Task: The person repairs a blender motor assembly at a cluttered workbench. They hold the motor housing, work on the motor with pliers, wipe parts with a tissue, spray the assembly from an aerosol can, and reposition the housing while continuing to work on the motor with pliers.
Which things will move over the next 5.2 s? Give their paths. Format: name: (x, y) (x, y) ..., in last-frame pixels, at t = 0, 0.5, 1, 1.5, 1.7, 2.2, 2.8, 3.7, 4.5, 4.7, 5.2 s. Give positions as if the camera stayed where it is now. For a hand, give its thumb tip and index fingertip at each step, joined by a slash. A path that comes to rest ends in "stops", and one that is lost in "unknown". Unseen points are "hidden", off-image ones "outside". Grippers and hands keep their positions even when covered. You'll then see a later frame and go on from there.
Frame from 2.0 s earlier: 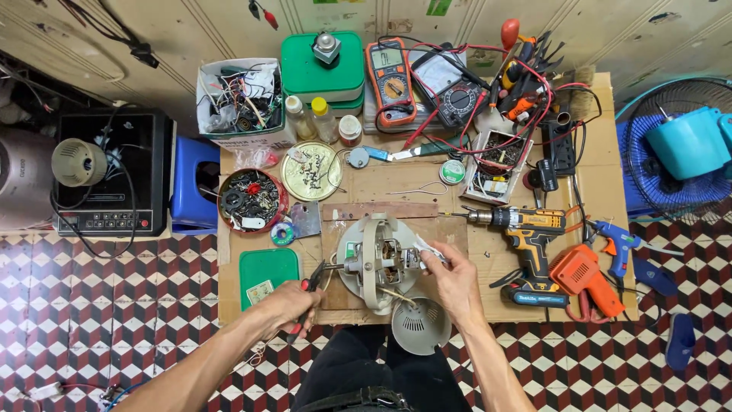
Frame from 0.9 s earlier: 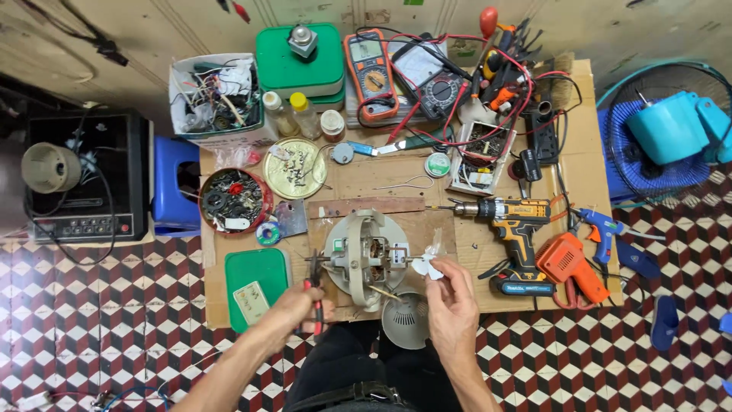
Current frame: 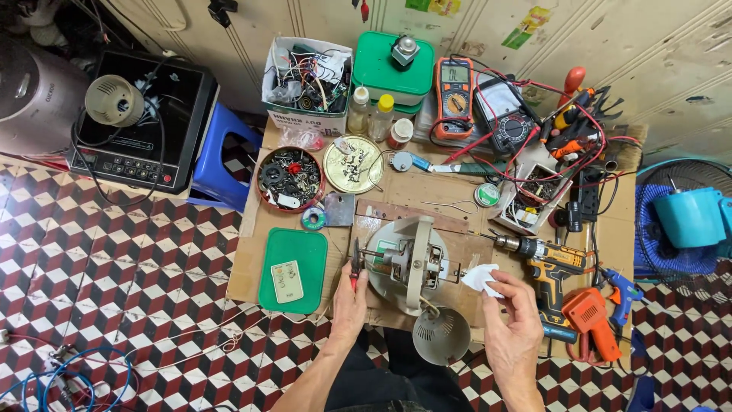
red and black handled pliers: (356, 267) (351, 270) (347, 271) (348, 264) (350, 260) (347, 261) (334, 274) (348, 263) (350, 262) (348, 265) (348, 269)
white tissue: (480, 278) (467, 271) (469, 270) (471, 263) (468, 269) (463, 269) (460, 273) hidden hidden (445, 271) (453, 272)
left hand: (363, 273)/(355, 260) (363, 273)/(356, 265) (357, 279)/(351, 276) (359, 270)/(351, 259) (357, 265)/(350, 258) (352, 272)/(346, 266) (343, 256)/(347, 263) (359, 248)/(365, 257) (360, 251)/(364, 259) stops
right hand: (485, 294)/(489, 286) (476, 287)/(477, 277) (474, 283)/(475, 275) (474, 279)/(475, 270) (470, 280)/(473, 272) (468, 281)/(468, 273) (465, 284)/(464, 276) (456, 282)/(456, 272) (452, 283)/(453, 276) (448, 282)/(452, 278) (462, 270)/(458, 262)

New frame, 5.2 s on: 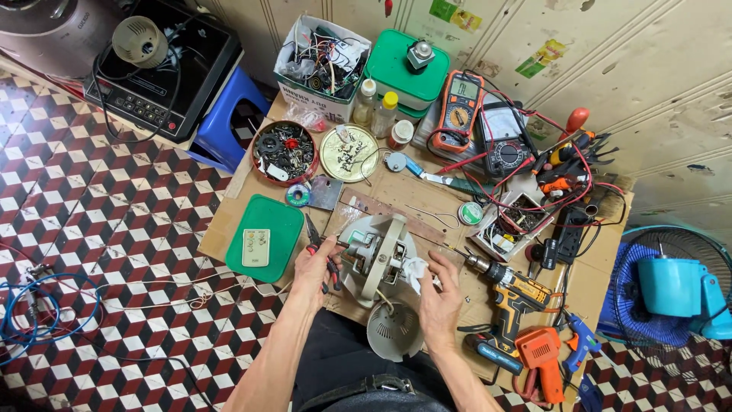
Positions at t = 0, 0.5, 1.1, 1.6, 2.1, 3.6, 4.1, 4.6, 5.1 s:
right hand: (424, 270)/(423, 264) (415, 274)/(421, 258) (413, 275)/(414, 260) (411, 280)/(413, 254) (412, 277)/(411, 264) (403, 277)/(411, 260) (405, 271)/(406, 265) (427, 265)/(415, 262) (422, 263)/(423, 259)

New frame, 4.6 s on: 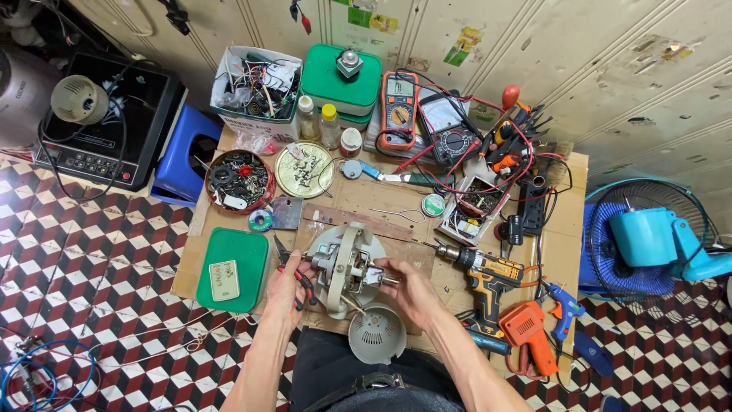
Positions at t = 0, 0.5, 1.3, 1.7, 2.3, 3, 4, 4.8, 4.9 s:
red and black handled pliers: (291, 265) (290, 268) (401, 323) (410, 284) hidden hidden hidden hidden hidden
white tissue: (374, 275) (386, 272) (371, 185) stops
left hand: (296, 253)/(304, 260) (295, 254)/(302, 264) (393, 326)/(401, 316) (304, 328)/(351, 301) (306, 374)/(316, 331) outside unknown
right hand: (391, 265)/(380, 265) (393, 264)/(394, 260) (397, 366)/(386, 327) (407, 292)/(403, 294) (350, 361)/(317, 345) outside unknown

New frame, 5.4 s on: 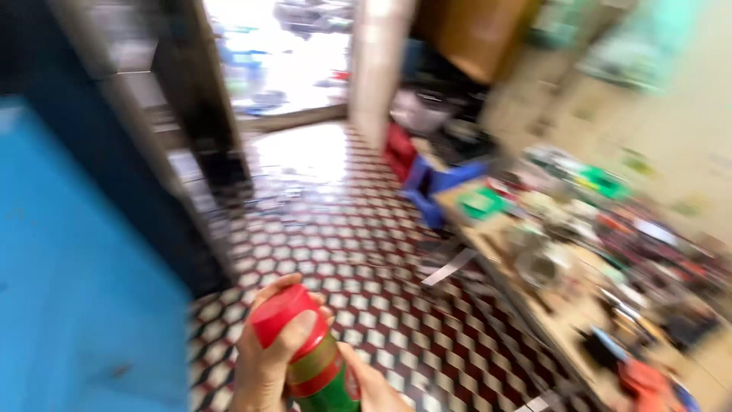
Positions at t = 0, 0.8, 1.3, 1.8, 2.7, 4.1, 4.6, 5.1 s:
green aerosol can: (320, 380) (612, 348) (572, 315) (695, 318) (610, 228) (534, 228) (537, 232) (581, 245)
red aerosol can cap: (286, 317) (461, 288) (506, 274) (565, 312) (572, 313) stops
left hand: (312, 318)/(299, 282) (472, 267)/(465, 279) (518, 266)/(502, 255) (573, 314)/(569, 296) (533, 215)/(520, 208) (550, 241)/(521, 217) (553, 245)/(525, 213) (596, 247)/(577, 235)
right hand: (342, 398)/(342, 347) (599, 331)/(613, 328) (600, 296)/(619, 299) (675, 296)/(695, 303) (596, 221)/(601, 219) (558, 205)/(551, 194) (560, 204)/(559, 196) (603, 206)/(615, 211)

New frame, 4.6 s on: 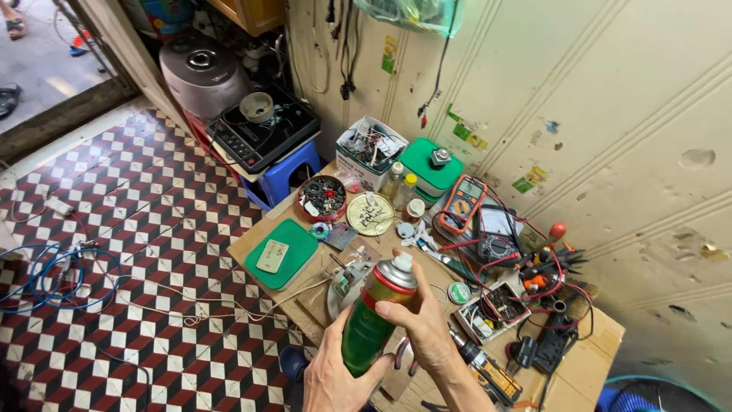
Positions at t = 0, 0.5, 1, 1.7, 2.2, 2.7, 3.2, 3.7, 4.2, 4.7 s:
green aerosol can: (375, 317) (440, 330) (468, 333) (466, 336) (463, 344) (447, 369) (388, 387) (371, 374) (363, 352) (365, 354)
left hand: (387, 363)/(348, 299) (443, 378)/(426, 323) (444, 339)/(456, 327) (459, 368)/(445, 330) (448, 368)/(442, 329) (410, 363)/(434, 367) (356, 381)/(383, 405) (320, 288)/(331, 304) (341, 252)/(346, 258) (342, 253)/(347, 255)
right hand: (383, 303)/(397, 255) (451, 287)/(478, 262) (493, 284)/(508, 261) (488, 291)/(514, 271) (486, 304)/(523, 275) (468, 339)/(512, 296) (405, 350)/(447, 326) (386, 331)/(430, 321) (365, 314)/(400, 300) (367, 312)/(401, 299)

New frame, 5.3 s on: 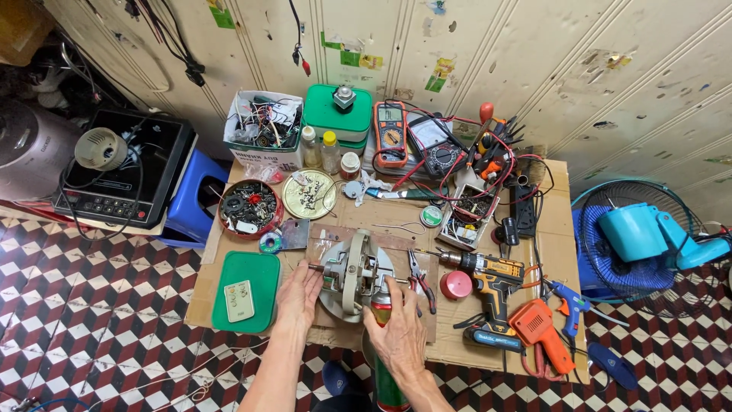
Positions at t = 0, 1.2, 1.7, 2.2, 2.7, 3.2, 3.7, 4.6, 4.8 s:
green aerosol can: (388, 353) hidden hidden (407, 301) (390, 351) (389, 345) (389, 345) (452, 343) (512, 312)

